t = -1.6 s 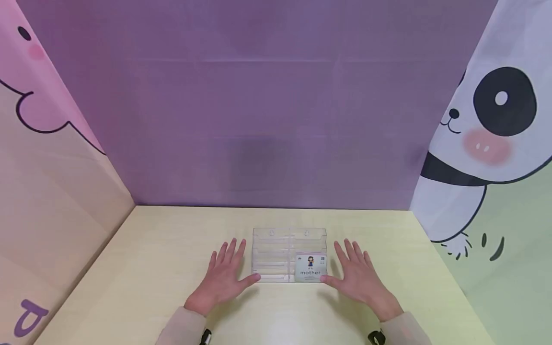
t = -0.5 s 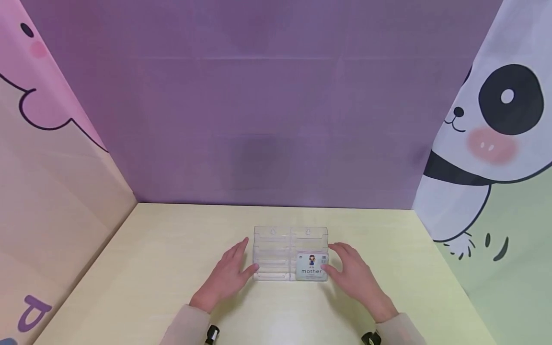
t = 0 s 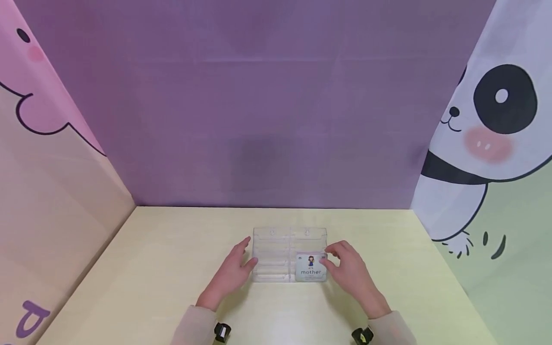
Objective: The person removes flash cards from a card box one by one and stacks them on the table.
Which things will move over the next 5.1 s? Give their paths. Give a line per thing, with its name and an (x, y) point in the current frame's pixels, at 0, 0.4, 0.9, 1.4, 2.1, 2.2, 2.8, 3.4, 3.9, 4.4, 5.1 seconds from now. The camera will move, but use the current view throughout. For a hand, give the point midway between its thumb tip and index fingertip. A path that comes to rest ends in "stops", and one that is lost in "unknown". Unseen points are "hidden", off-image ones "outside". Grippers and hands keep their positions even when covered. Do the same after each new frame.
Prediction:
left hand: (246, 245) (247, 244) (250, 241) (250, 234) stops
right hand: (314, 254) (311, 255) (310, 256) (310, 255) (311, 254) (311, 254) (313, 252) (312, 251) (314, 249) (314, 246) (314, 242)

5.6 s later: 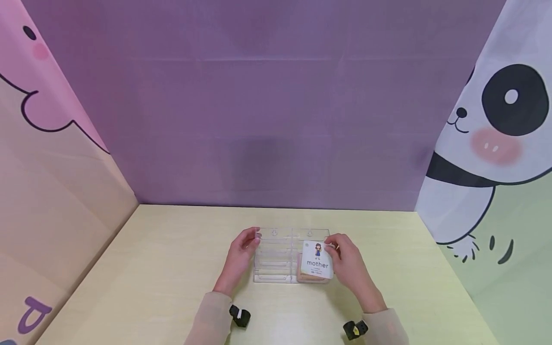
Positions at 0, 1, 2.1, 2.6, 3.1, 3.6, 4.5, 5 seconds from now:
white "mother" flash card: (317, 260) (313, 270) (308, 283) (306, 287) (304, 292) (303, 298) (301, 307) (299, 312)
right hand: (317, 244) (312, 253) (307, 265) (303, 268) (302, 273) (301, 279) (299, 287) (297, 294)

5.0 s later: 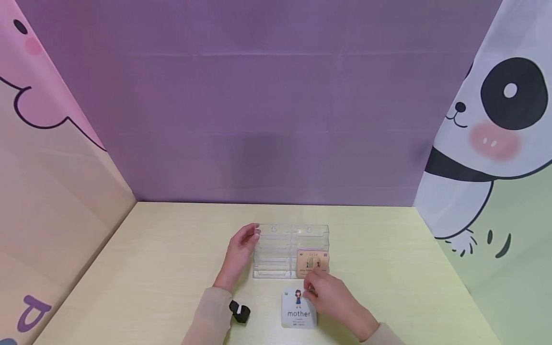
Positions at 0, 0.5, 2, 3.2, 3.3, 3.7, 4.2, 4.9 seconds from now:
right hand: (296, 290) (297, 292) (299, 275) (313, 253) stops

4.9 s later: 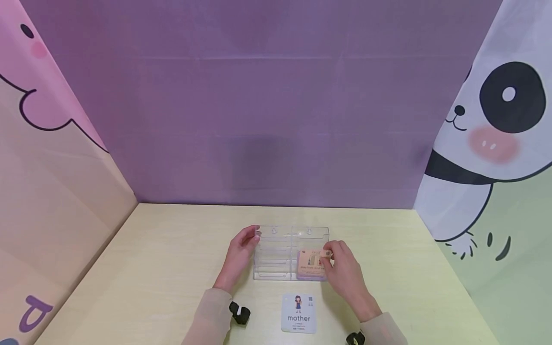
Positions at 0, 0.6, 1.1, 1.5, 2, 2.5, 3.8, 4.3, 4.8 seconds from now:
peach "play hide and seek" flash card: (316, 262) (316, 256) (318, 255) (318, 254) (316, 255) (315, 257) (312, 266) (310, 273) (309, 282)
right hand: (314, 253) (316, 248) (318, 245) (319, 244) (318, 244) (317, 245) (313, 254) (311, 261) (310, 269)

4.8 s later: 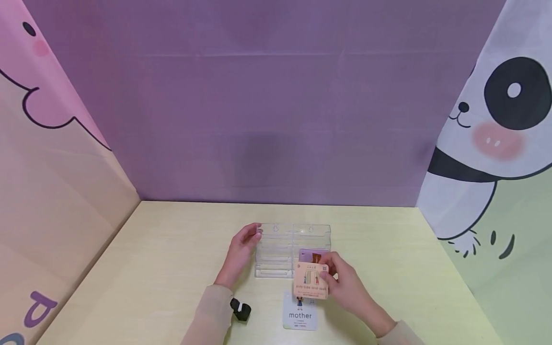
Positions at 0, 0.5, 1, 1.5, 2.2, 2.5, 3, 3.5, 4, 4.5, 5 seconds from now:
peach "play hide and seek" flash card: (310, 280) (307, 289) (305, 298) (301, 304) (299, 309) stops
right hand: (311, 267) (307, 275) (305, 282) (302, 288) (301, 294) (300, 293) (300, 294) (301, 295) (300, 292) (303, 278) (309, 265)

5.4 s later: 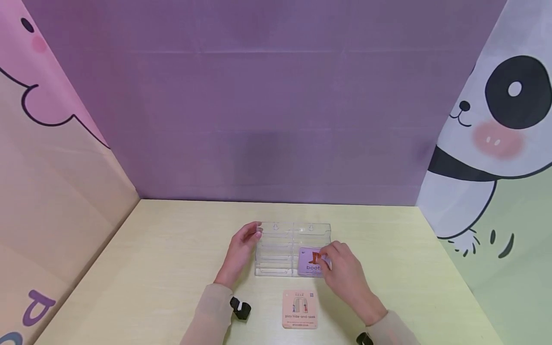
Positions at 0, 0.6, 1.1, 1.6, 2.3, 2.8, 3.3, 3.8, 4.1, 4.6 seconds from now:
purple "boots" flash card: (314, 263) (314, 263) (313, 262) (315, 261) (314, 260) (315, 257) (316, 256) stops
right hand: (312, 256) (313, 251) (313, 252) (314, 251) (314, 251) (316, 247) (317, 246) (319, 241) stops

